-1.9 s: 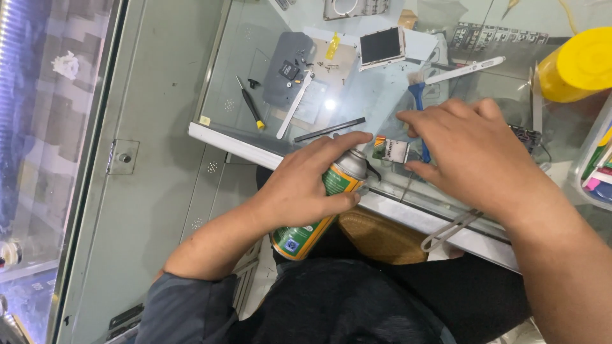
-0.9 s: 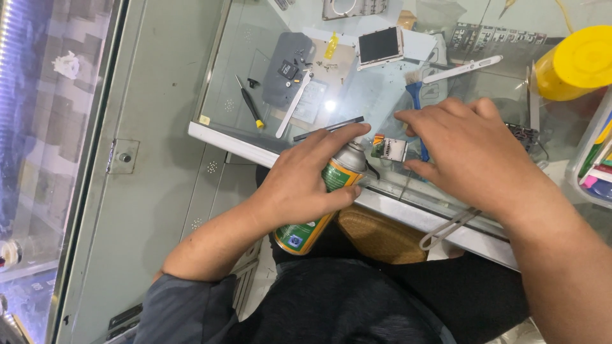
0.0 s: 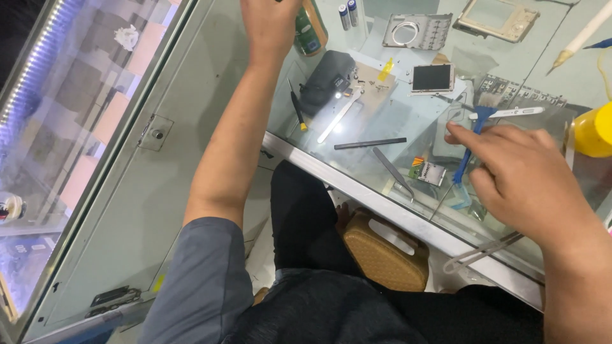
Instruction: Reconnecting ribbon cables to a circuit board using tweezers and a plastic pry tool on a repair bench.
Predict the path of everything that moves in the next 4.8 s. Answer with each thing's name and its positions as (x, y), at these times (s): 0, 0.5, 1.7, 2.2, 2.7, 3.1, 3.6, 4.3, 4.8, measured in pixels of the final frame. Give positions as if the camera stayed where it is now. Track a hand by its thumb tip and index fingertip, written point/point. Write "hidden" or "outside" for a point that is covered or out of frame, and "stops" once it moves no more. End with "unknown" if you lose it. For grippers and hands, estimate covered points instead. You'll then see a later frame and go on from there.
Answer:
green and orange spray can: (331, 102) (321, 41) hidden hidden hidden hidden hidden hidden hidden
small blue brush: (472, 140) (487, 124) (402, 128) (393, 113) (394, 125) (396, 125) (397, 119) (397, 131) (394, 118)
right hand: (484, 164)/(453, 125) (491, 162)/(466, 107) (465, 181)/(434, 175) (454, 178)/(432, 177) (449, 176)/(433, 175) (448, 182)/(429, 176) stops

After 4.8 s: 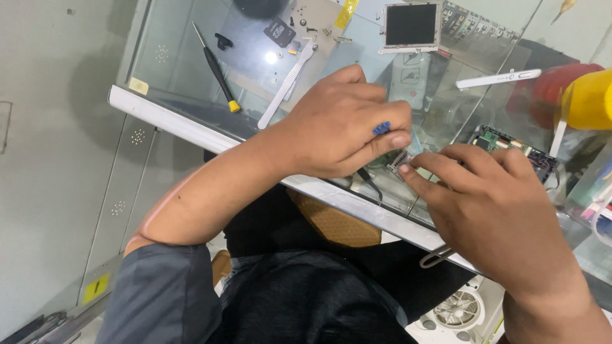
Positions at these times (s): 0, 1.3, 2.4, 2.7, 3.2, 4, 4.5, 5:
small blue brush: (382, 129) (403, 138) (389, 136) (382, 166) (380, 138) (386, 132) (382, 129) (360, 101)
left hand: (404, 140)/(387, 140) (415, 150)/(401, 140) (405, 152)/(390, 142) (402, 167)/(391, 155) (397, 150)/(384, 150) (402, 139)/(390, 136) (397, 137)/(386, 143) (385, 104)/(387, 106)
right hand: (427, 184)/(407, 178) (434, 186)/(408, 182) (430, 187)/(405, 177) (428, 186)/(404, 177) (426, 187)/(403, 181) (424, 189)/(402, 179) (424, 189)/(404, 180) (430, 182)/(404, 163)

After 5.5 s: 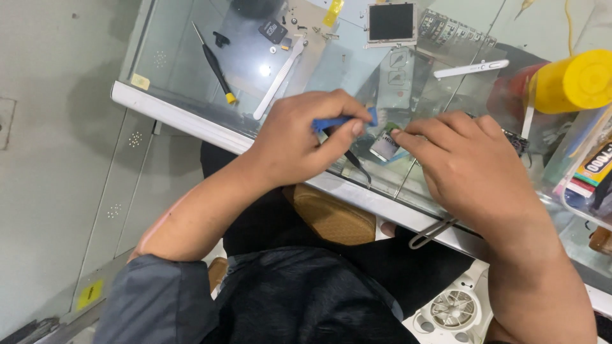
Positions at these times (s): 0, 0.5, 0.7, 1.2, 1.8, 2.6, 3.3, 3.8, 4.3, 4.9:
small blue brush: (342, 121) (365, 156) (366, 174) (370, 172) (372, 178) (353, 137) (386, 137) (369, 106) (367, 113) (364, 111)
left hand: (359, 120)/(370, 118) (381, 159)/(390, 148) (385, 174)/(387, 164) (389, 186)/(394, 170) (394, 184)/(393, 171) (376, 139)/(377, 137) (403, 157)/(395, 154) (393, 132)/(384, 123) (390, 139)/(387, 128) (386, 127)/(381, 121)
right hand: (432, 156)/(397, 135) (439, 156)/(401, 138) (440, 159)/(401, 138) (440, 163)/(399, 140) (439, 165)/(398, 143) (440, 168)/(398, 148) (396, 205)/(377, 170) (394, 200)/(370, 163) (398, 198)/(370, 163) (400, 185)/(381, 157)

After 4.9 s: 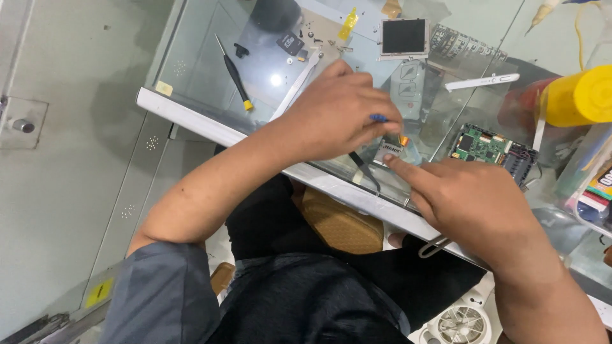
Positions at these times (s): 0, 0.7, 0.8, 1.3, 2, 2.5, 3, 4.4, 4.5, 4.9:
small blue brush: (379, 118) (358, 69) (352, 78) (339, 81) (353, 68) (411, 23) (412, 47) (430, 101) (423, 88) (439, 101)
small green circuit board with metal card slot: (391, 150) (398, 155) (401, 154) (416, 138) (401, 143) (411, 141) (396, 127) (413, 125) (408, 119) (417, 124)
left hand: (400, 135)/(395, 129) (373, 72)/(391, 68) (368, 75)/(381, 70) (356, 73)/(364, 76) (362, 70)/(373, 66) (427, 34)/(424, 46) (423, 51)/(420, 64) (424, 104)/(418, 97) (420, 100)/(416, 92) (424, 93)/(421, 99)
right hand: (412, 192)/(393, 165) (433, 159)/(414, 144) (443, 165)/(403, 138) (421, 146)/(423, 134) (403, 169)/(414, 121) (429, 170)/(428, 140) (401, 175)/(414, 139) (406, 174)/(413, 136) stops

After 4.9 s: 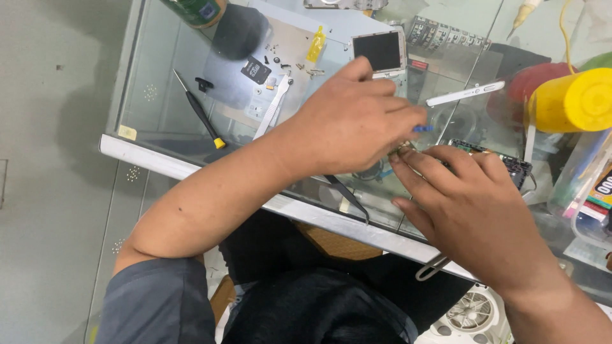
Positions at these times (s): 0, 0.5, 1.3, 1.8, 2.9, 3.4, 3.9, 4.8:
small blue brush: (421, 128) (416, 115) (403, 93) (403, 93) (395, 82) (296, 146) (306, 119) (306, 119)
small green circuit board with metal card slot: (402, 148) (395, 143) (401, 170) (393, 155) (394, 152) (394, 166) (400, 169) (396, 165)
black curved tweezers: (345, 193) (345, 193) (345, 193) (345, 193) (345, 193) (345, 193) (346, 195) (351, 154)
left hand: (404, 121)/(402, 126) (408, 128)/(407, 115) (407, 103)/(403, 91) (405, 116)/(387, 121) (404, 96)/(391, 93) (305, 162)/(318, 126) (332, 183)/(351, 184) (343, 159)/(336, 163)
right hand: (397, 202)/(400, 162) (398, 201)/(400, 160) (408, 186)/(400, 169) (406, 190)/(403, 169) (403, 191)/(402, 168) (408, 188)/(399, 162) (474, 146)/(452, 131) (423, 182)/(401, 154)

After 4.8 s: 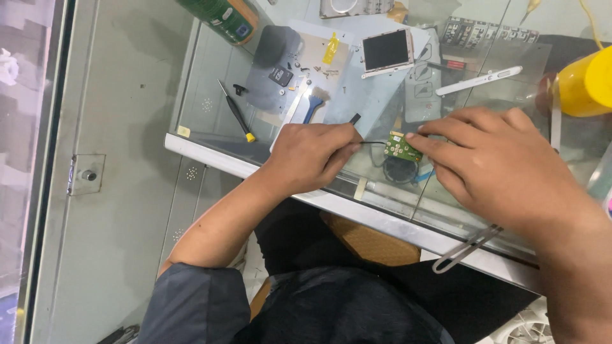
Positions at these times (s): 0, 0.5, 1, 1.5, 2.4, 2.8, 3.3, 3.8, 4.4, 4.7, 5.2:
left hand: (353, 143)/(347, 148) (356, 142)/(347, 146) (357, 141)/(347, 147) (355, 142)/(348, 147) (354, 146)/(352, 152) (360, 144)/(353, 150) (357, 143)/(354, 150) (364, 142)/(356, 145) stops
right hand: (436, 167)/(412, 140) (430, 167)/(411, 142) (412, 161)/(415, 145) stops

